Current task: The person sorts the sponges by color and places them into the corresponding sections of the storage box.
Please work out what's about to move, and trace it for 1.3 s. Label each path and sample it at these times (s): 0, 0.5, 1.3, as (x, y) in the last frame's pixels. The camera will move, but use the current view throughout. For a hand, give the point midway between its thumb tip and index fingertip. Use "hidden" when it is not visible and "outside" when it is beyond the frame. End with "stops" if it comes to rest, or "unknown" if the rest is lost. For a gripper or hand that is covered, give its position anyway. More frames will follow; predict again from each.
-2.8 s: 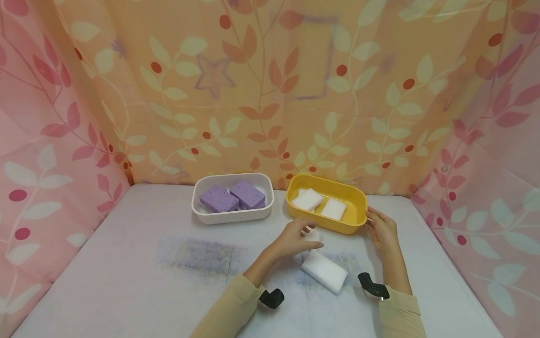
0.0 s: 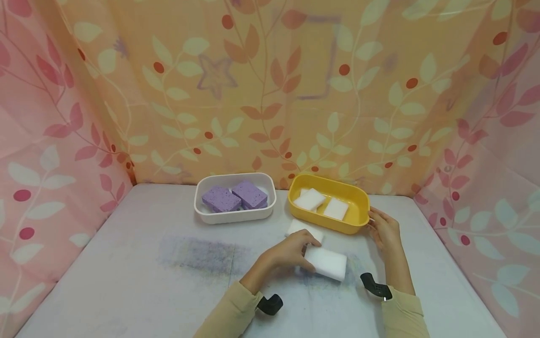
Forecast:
white sponge: (325, 262) (327, 256) (334, 234)
left hand: (318, 260) (320, 256) (326, 237)

